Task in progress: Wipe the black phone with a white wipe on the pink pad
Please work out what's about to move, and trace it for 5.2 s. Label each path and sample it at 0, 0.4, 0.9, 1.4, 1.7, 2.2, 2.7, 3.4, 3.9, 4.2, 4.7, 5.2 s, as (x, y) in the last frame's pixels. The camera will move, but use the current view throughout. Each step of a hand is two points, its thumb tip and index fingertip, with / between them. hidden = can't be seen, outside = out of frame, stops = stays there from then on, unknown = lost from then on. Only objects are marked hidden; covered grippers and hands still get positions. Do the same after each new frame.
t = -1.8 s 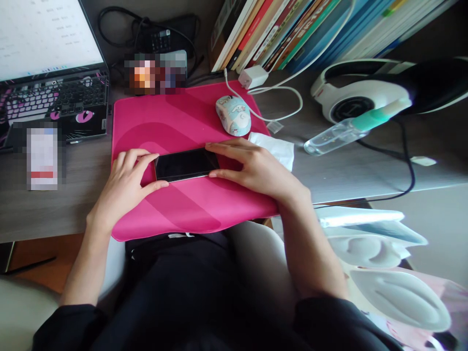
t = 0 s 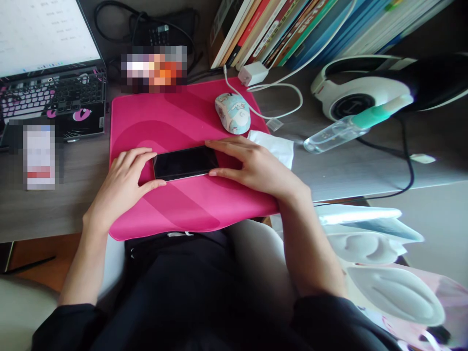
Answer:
right hand: (211, 171)/(202, 143) (210, 172)/(203, 139) (210, 171)/(203, 142) (211, 171)/(203, 141) (212, 170)/(206, 141) (211, 171)/(206, 142) (211, 171)/(203, 143) (211, 170)/(201, 142) (211, 170)/(200, 144) (211, 170)/(199, 144) (211, 169)/(201, 143) (158, 201)/(153, 172)

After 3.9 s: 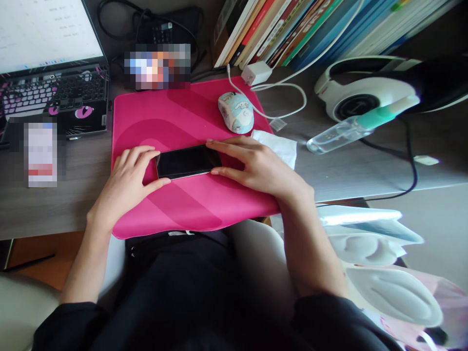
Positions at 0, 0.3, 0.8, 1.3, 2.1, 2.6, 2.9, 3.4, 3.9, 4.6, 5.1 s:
white wipe: (278, 148) (278, 148) (278, 148) (278, 148) (278, 148) (278, 148) (265, 146) (218, 162) (208, 158) (203, 151) (195, 158)
right hand: (213, 170)/(203, 143) (213, 169)/(202, 143) (214, 169)/(204, 142) (160, 200)/(156, 170) (191, 172)/(184, 162) (235, 164)/(225, 153) (265, 155)/(254, 148) (240, 165)/(226, 169) (211, 171)/(195, 155) (200, 171)/(187, 150) (180, 185)/(180, 157)

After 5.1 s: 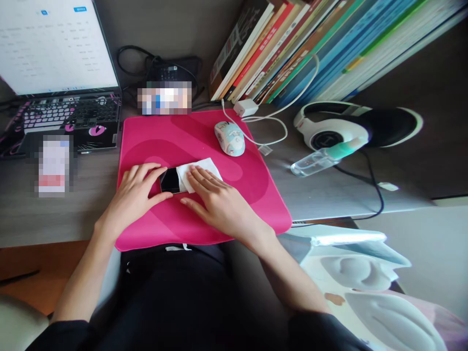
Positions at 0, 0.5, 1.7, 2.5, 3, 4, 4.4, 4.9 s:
white wipe: (197, 175) (186, 179) (169, 174) (202, 183) (205, 171) (200, 183) (200, 174) (193, 172)
left hand: (170, 194)/(170, 168) (169, 194)/(169, 169) (165, 194)/(160, 160) (170, 194)/(166, 168) stops
right hand: (183, 199)/(183, 174) (172, 211)/(172, 180) (154, 210)/(152, 179) (198, 203)/(191, 185) (193, 197)/(194, 169) (183, 214)/(183, 184) (188, 199)/(186, 173) (178, 199)/(178, 171)

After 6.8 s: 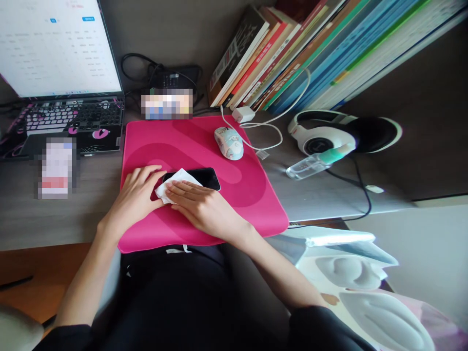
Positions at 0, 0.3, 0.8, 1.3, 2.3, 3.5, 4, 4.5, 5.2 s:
white wipe: (178, 186) (201, 185) (204, 172) (176, 180) (186, 176) (216, 183) (267, 188) stops
left hand: (164, 197)/(169, 172) (171, 197)/(168, 172) (172, 197)/(170, 171) (164, 195)/(168, 170) (170, 197)/(169, 172) (171, 196)/(169, 171) (171, 196)/(175, 173) (166, 194)/(176, 179) (165, 194)/(179, 180)
right hand: (173, 205)/(159, 194) (201, 201)/(188, 194) (192, 187)/(188, 170) (161, 210)/(157, 188) (167, 202)/(173, 175) (227, 194)/(206, 189) (228, 185)/(217, 168) (201, 190)/(195, 170) (202, 190)/(194, 169)

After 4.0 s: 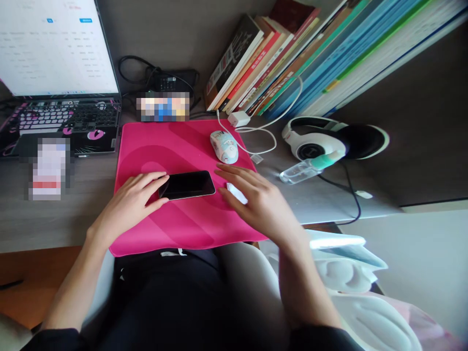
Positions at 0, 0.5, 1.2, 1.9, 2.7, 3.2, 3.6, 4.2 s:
right hand: (222, 190)/(212, 173) (196, 194)/(190, 174) (197, 194)/(189, 173) (196, 194)/(191, 174) (195, 194)/(199, 166) (199, 191)/(202, 165) stops

